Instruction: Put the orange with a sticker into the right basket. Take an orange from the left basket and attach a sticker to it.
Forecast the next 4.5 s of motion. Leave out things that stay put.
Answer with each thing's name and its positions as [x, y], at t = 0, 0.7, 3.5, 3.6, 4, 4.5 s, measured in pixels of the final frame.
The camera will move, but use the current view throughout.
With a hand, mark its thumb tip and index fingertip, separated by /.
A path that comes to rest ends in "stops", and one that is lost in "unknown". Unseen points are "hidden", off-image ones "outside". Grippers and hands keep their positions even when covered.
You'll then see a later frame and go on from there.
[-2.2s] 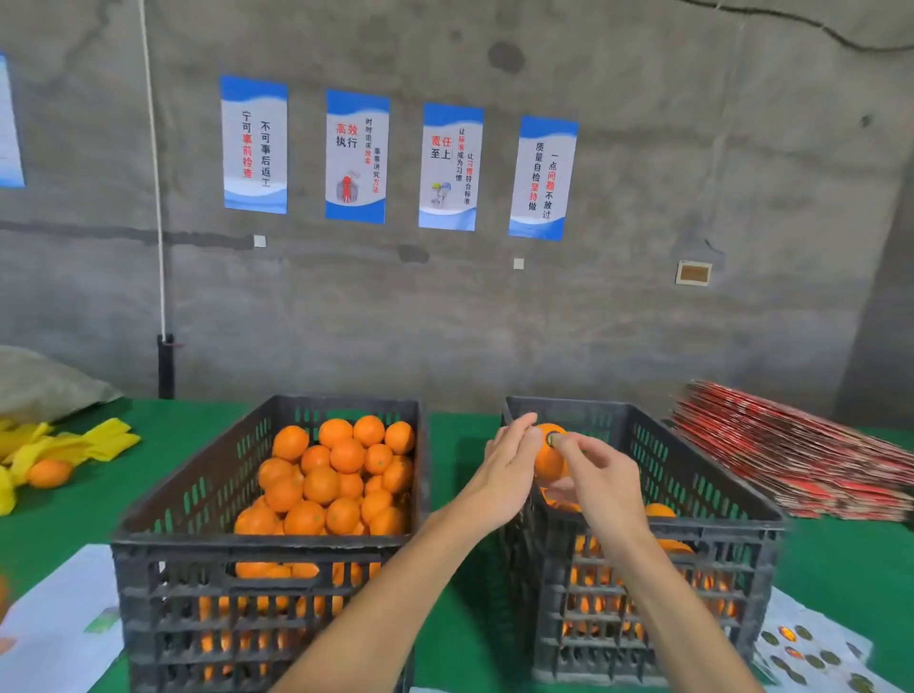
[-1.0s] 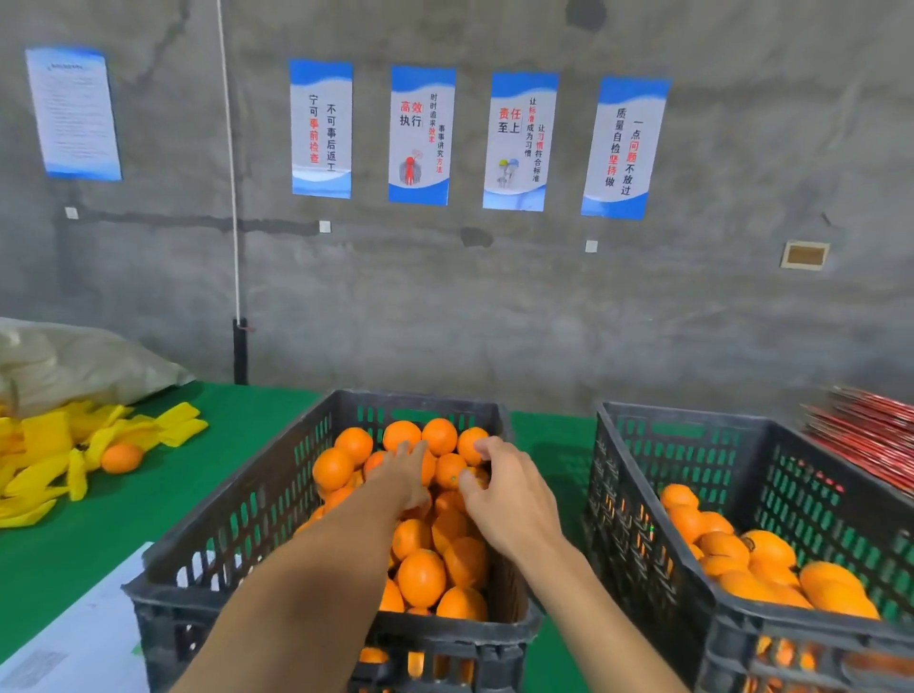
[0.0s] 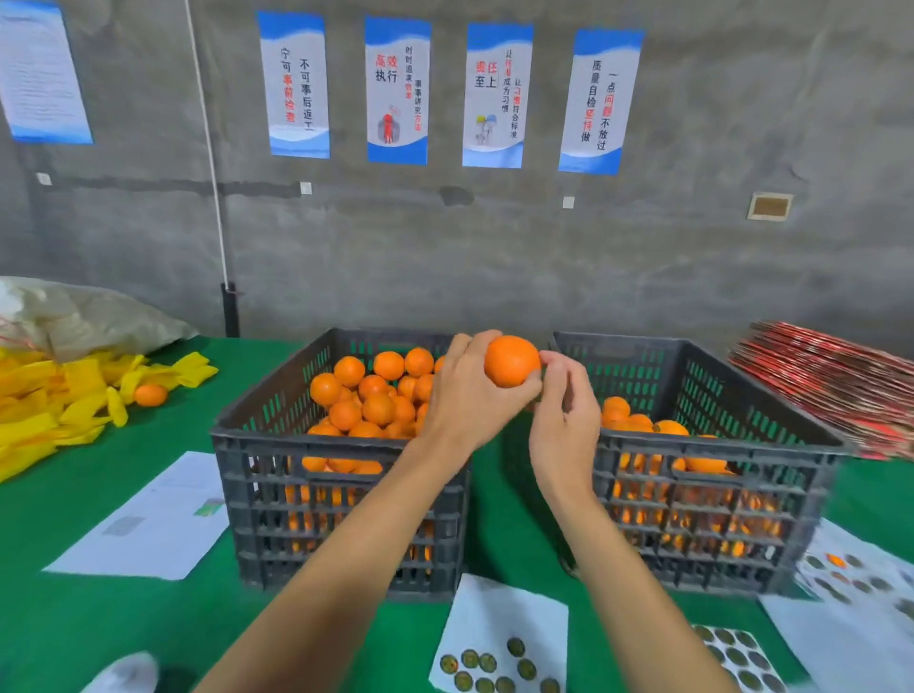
orange: [511, 360] [497, 592] [666, 416] stops
orange: hidden hidden hidden hidden [486, 382] [511, 577]
left hand: [535, 373]/[503, 336] [518, 606]/[508, 603] unknown
right hand: [558, 363]/[540, 358] [529, 624]/[523, 637] [557, 401]/[550, 400] [546, 410]/[538, 409] [534, 442]/[525, 438] [511, 619]/[515, 629]

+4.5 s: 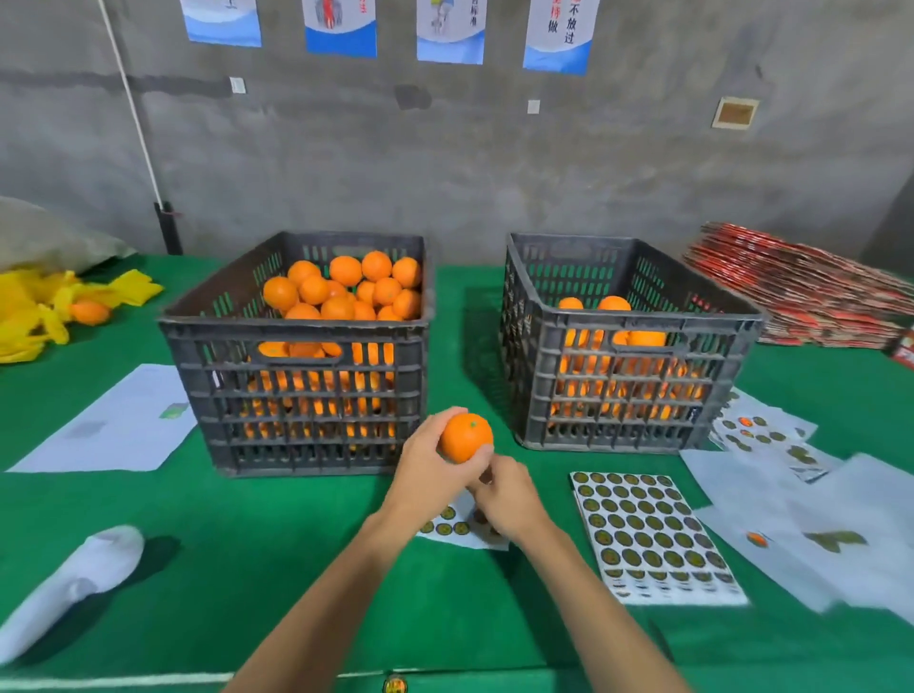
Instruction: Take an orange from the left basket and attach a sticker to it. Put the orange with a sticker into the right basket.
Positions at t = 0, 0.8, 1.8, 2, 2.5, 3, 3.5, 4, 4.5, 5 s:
orange: [466, 437] [423, 469] [501, 345] [546, 277] hidden hidden hidden hidden hidden hidden
orange: hidden hidden hidden hidden hidden hidden [454, 236] [464, 442] [460, 470] [462, 472]
left hand: [489, 449]/[470, 410] [440, 466]/[423, 452] [505, 332]/[505, 319] [530, 256]/[538, 249] [392, 298]/[387, 269] [382, 328]/[385, 306] [471, 247]/[451, 202] [477, 448]/[459, 415] [473, 473]/[453, 444] [475, 476]/[455, 446]
right hand: [468, 475]/[472, 482] [452, 509]/[448, 518] [512, 338]/[514, 325] [549, 265]/[558, 252] [576, 256]/[586, 242] [484, 270]/[488, 253] [485, 343]/[481, 328] [500, 484]/[491, 495] [483, 523]/[487, 521] [486, 523]/[488, 516]

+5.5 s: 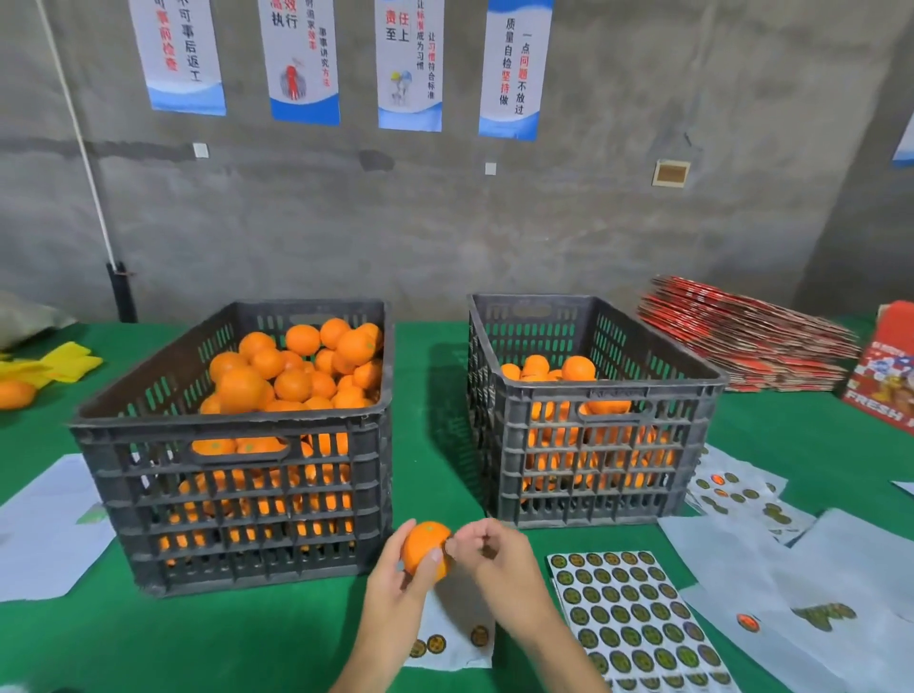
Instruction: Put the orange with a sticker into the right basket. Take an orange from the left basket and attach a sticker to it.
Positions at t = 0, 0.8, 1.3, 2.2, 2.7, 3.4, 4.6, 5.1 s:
orange: [427, 550] [530, 350] hidden hidden hidden hidden hidden hidden
orange: hidden hidden hidden [407, 339] [438, 517] [409, 561] [563, 349] hidden
round sticker: [448, 543] [530, 342] hidden hidden hidden hidden hidden hidden
round sticker: hidden hidden hidden hidden hidden [439, 566] [575, 357] hidden
left hand: [439, 551]/[420, 517] [514, 341]/[502, 321] [356, 395]/[345, 362] [433, 363]/[409, 314] [460, 541]/[441, 484] [431, 562]/[402, 525] [426, 339]/[412, 323] [361, 399]/[353, 368]
right hand: [452, 543]/[455, 551] [537, 336]/[548, 338] [526, 340]/[528, 325] [402, 577]/[413, 560] [431, 655]/[425, 619] [444, 567]/[444, 573] [544, 353]/[575, 328] [508, 361]/[504, 353]

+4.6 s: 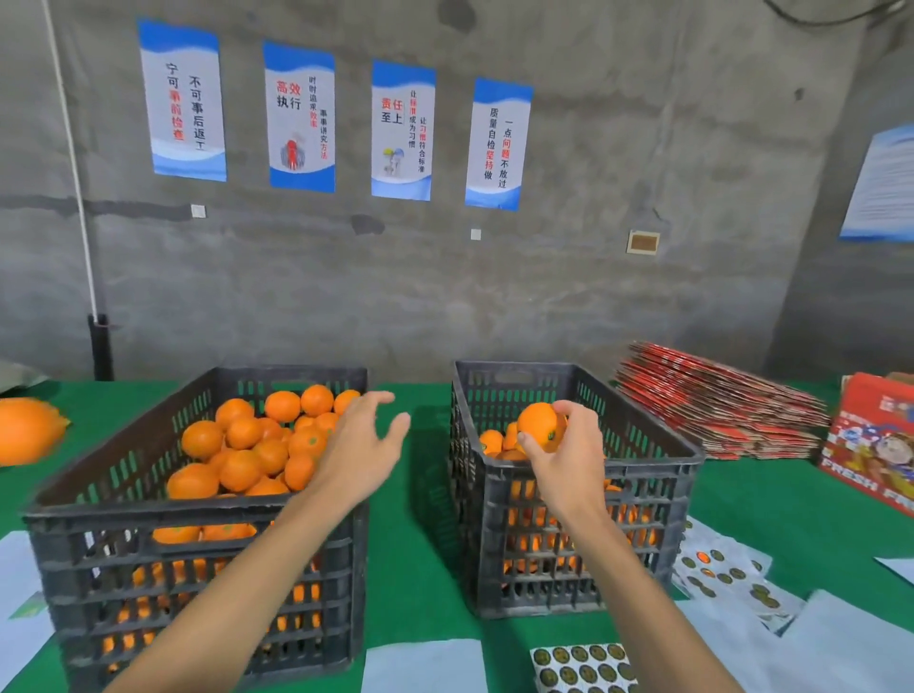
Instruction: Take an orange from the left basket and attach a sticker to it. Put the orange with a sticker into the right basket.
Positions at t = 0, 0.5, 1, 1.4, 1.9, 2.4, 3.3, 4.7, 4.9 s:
orange: hidden hidden hidden [356, 411] [401, 619] [381, 677] stops
left hand: [405, 416]/[393, 399] [338, 473]/[331, 438] [327, 472]/[311, 430] [370, 435]/[354, 386] [422, 659]/[409, 585] [395, 683]/[375, 644] [395, 685]/[371, 640] stops
right hand: [523, 431]/[553, 406] [487, 439]/[484, 430] [472, 474]/[467, 464] [453, 536]/[442, 527] outside outside outside outside outside

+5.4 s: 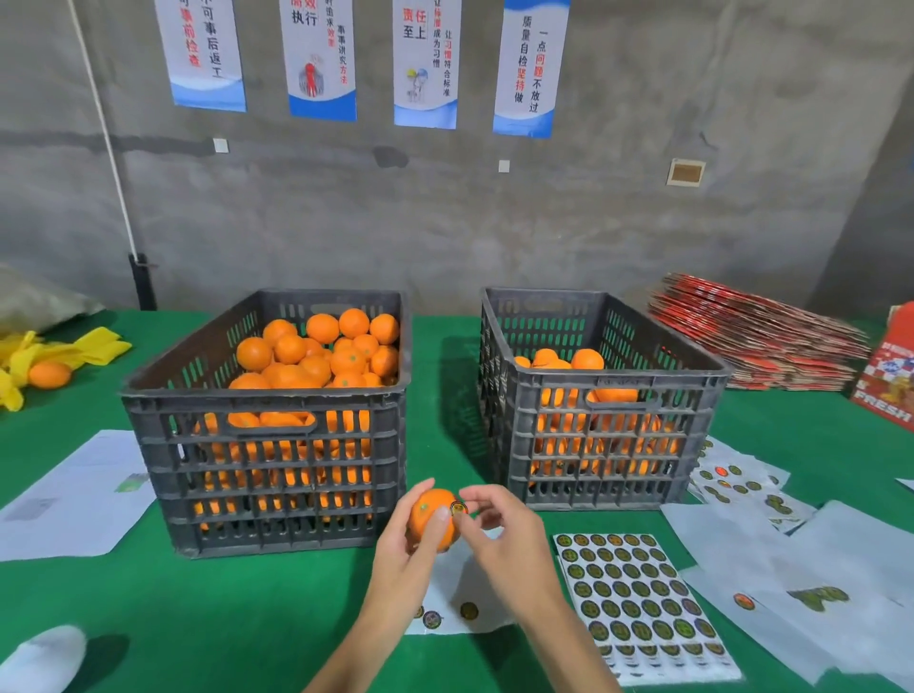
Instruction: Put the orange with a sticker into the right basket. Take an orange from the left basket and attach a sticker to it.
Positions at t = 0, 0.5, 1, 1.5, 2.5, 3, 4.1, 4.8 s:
orange: [434, 519] [453, 451] [455, 448] [471, 409] [578, 359] [578, 359] hidden hidden
orange: hidden hidden hidden hidden hidden hidden [458, 451] [420, 542]
round sticker: [458, 509] [493, 433] [487, 447] [483, 393] [584, 351] hidden hidden hidden
left hand: [447, 509]/[438, 480] [460, 432]/[452, 411] [477, 438]/[456, 410] [471, 386]/[470, 378] [353, 392]/[357, 368] [364, 396]/[360, 365] [463, 463]/[461, 429] [416, 539]/[420, 526]
right hand: [457, 516]/[457, 500] [498, 444]/[500, 429] [489, 446]/[491, 436] [485, 402]/[489, 378] [501, 348]/[498, 334] [478, 378]/[470, 364] [467, 507]/[455, 494] [422, 627]/[426, 608]

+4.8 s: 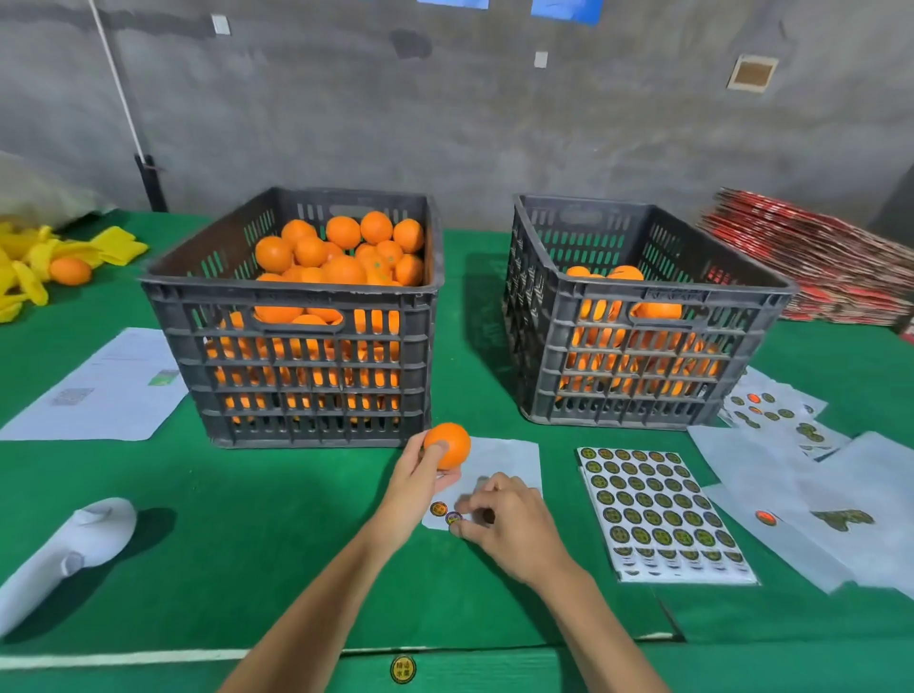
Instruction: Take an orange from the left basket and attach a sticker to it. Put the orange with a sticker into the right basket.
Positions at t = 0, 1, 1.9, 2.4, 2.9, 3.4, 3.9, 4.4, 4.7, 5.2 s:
orange: [447, 446] [469, 394] [584, 253] hidden hidden hidden hidden hidden hidden hidden
orange: hidden hidden hidden hidden [353, 271] [484, 280] [473, 439] [458, 444] [465, 439] [503, 344]
left hand: [443, 443]/[446, 432] [460, 390]/[473, 392] [458, 214]/[465, 217] [334, 305]/[323, 272] [356, 290]/[360, 256] [512, 298]/[481, 256] [490, 439]/[479, 441] [467, 441]/[463, 440] [480, 436]/[474, 433] [529, 332]/[517, 335]
right hand: [449, 520]/[452, 504] [487, 407]/[488, 387] [590, 251]/[598, 225] [513, 263]/[514, 234] [517, 283]/[514, 254] [514, 333]/[509, 308] [503, 476]/[496, 445] [485, 516]/[490, 516] [507, 442]/[496, 448] [529, 336]/[539, 314]

